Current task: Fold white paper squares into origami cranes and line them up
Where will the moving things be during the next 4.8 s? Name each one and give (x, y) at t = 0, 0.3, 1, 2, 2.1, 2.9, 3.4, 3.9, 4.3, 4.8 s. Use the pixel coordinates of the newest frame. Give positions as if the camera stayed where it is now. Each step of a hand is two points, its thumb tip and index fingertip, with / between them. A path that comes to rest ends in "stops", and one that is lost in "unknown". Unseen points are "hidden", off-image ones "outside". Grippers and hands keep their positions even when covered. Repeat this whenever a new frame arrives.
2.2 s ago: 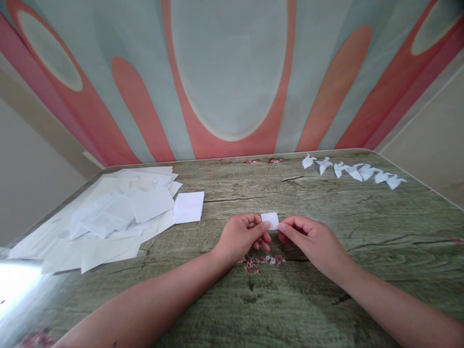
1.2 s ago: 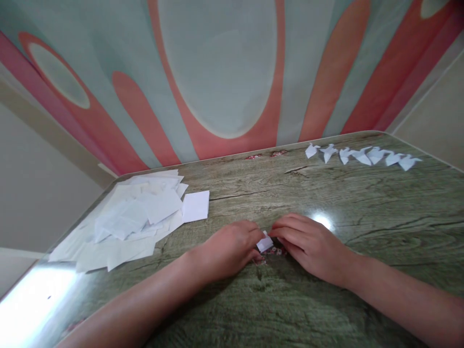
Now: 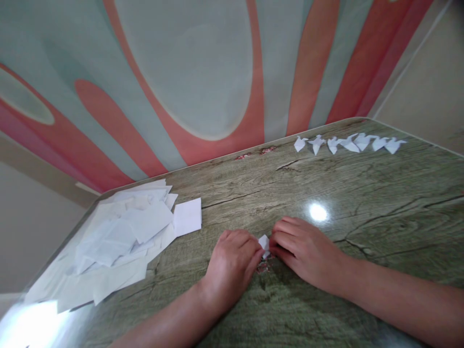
left hand: (261, 251)/(262, 257) (260, 251)/(259, 255) (259, 246)/(257, 252) (260, 251)/(260, 248) (260, 252)/(260, 248) (262, 252)/(261, 248) (255, 254)/(265, 255) (256, 257)/(270, 255) (255, 254)/(271, 255) (253, 250)/(266, 258)
right hand: (272, 246)/(277, 253) (272, 244)/(276, 251) (272, 242)/(276, 248) (276, 249)/(272, 251) (274, 249)/(272, 251) (271, 246)/(272, 247) (280, 236)/(272, 241) (281, 245)/(271, 252) (279, 249)/(270, 258) (276, 247)/(268, 257)

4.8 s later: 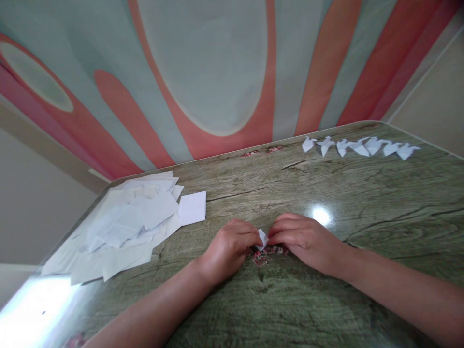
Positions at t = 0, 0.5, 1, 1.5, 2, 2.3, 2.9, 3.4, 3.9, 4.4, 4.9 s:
left hand: (254, 243)/(266, 251) (260, 245)/(271, 255) (267, 253)/(268, 249) (264, 249)/(267, 247) (262, 250)/(266, 246) (259, 247)/(265, 248) (266, 247)/(265, 244) (262, 246)/(265, 247) (263, 246)/(268, 252) (257, 253)/(276, 247) (258, 243)/(270, 247)
right hand: (277, 242)/(268, 250) (277, 236)/(273, 245) (282, 243)/(274, 252) (275, 241)/(273, 246) (272, 240)/(273, 244) (271, 240)/(273, 242) (271, 238)/(273, 242) (274, 238)/(278, 241) (282, 245)/(274, 250) (282, 243)/(274, 245) (281, 246)/(270, 248)

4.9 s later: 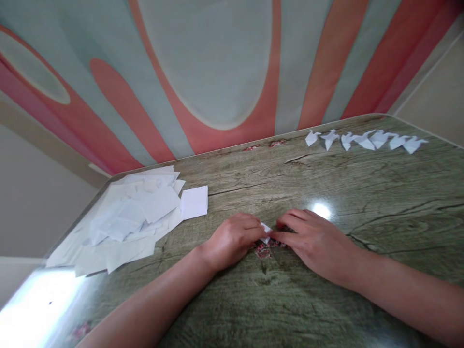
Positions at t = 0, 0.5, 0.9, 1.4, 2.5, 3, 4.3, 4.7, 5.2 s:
left hand: (260, 237)/(273, 240) (255, 235)/(265, 238) (262, 232)/(267, 236) (267, 235)/(260, 230) (268, 240)/(271, 240) (269, 242)/(270, 242) (269, 233)/(268, 235) (268, 230)/(268, 233) (266, 229)/(267, 233)
right hand: (283, 240)/(272, 241) (284, 247)/(269, 244) (285, 241)/(274, 248) (287, 228)/(274, 232) (281, 233)/(286, 242) (281, 236)/(285, 242) (278, 230)/(281, 234) stops

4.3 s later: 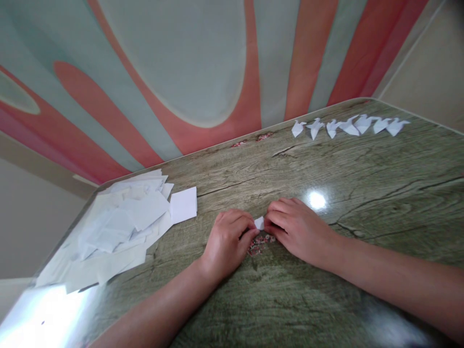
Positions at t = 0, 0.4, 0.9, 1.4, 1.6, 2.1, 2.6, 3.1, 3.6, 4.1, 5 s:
small folded white paper: (260, 223) (259, 223) (259, 223) (260, 223) (259, 223) (259, 223) (261, 225) (256, 224) (252, 216) (258, 221) (258, 224)
left hand: (257, 230)/(257, 232) (256, 227)/(257, 230) (255, 227)/(256, 231) (256, 227)/(255, 227) (255, 227)/(256, 221) (256, 227)/(255, 224) (255, 228)/(255, 225) (256, 237)/(260, 229) (250, 225)/(256, 221) (257, 229)/(258, 219) (257, 231)/(259, 216)
right hand: (267, 226)/(271, 230) (266, 226)/(270, 229) (268, 225)/(270, 229) (270, 225)/(271, 229) (271, 224)/(272, 229) (270, 230)/(264, 233) (279, 227)/(274, 239) (277, 224)/(264, 230) (272, 224)/(266, 226) (266, 225)/(265, 228) (263, 221)/(266, 222)

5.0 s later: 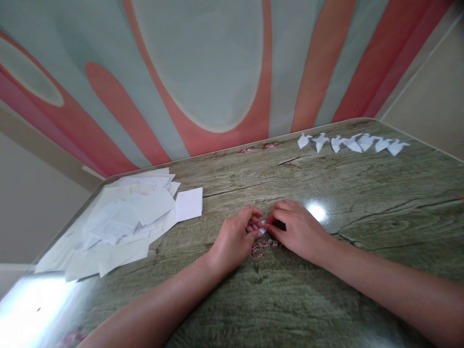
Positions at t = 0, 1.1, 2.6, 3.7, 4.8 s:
left hand: (261, 234)/(264, 220) (262, 260)/(268, 241) (256, 236)/(257, 237) (259, 233)/(258, 231) (259, 233)/(254, 246)
right hand: (266, 225)/(269, 227) (277, 238)/(261, 234) (279, 236)/(258, 232) (263, 233)/(266, 228) (265, 232)/(275, 240)

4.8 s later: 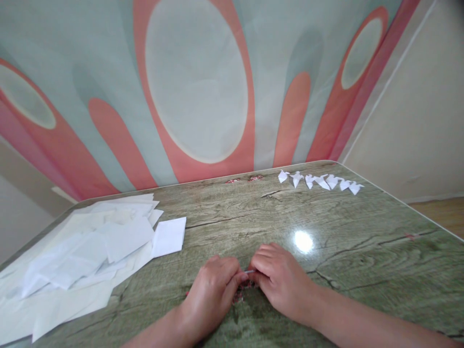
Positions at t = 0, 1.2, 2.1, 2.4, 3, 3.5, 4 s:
small folded white paper: (247, 274) (245, 261) (245, 268) (246, 280) (248, 269) (249, 270) (251, 258)
left hand: (242, 272)/(236, 289) (243, 265)/(244, 271) (247, 276)/(245, 265) (248, 288)/(251, 280) (251, 279)/(245, 277) (244, 271)/(244, 276) (177, 238)/(176, 216)
right hand: (249, 272)/(258, 282) (250, 267)/(244, 267) (248, 267)/(249, 275) (251, 279)/(254, 283) (253, 265)/(256, 268) (250, 273)/(262, 286) (254, 266)/(261, 271)

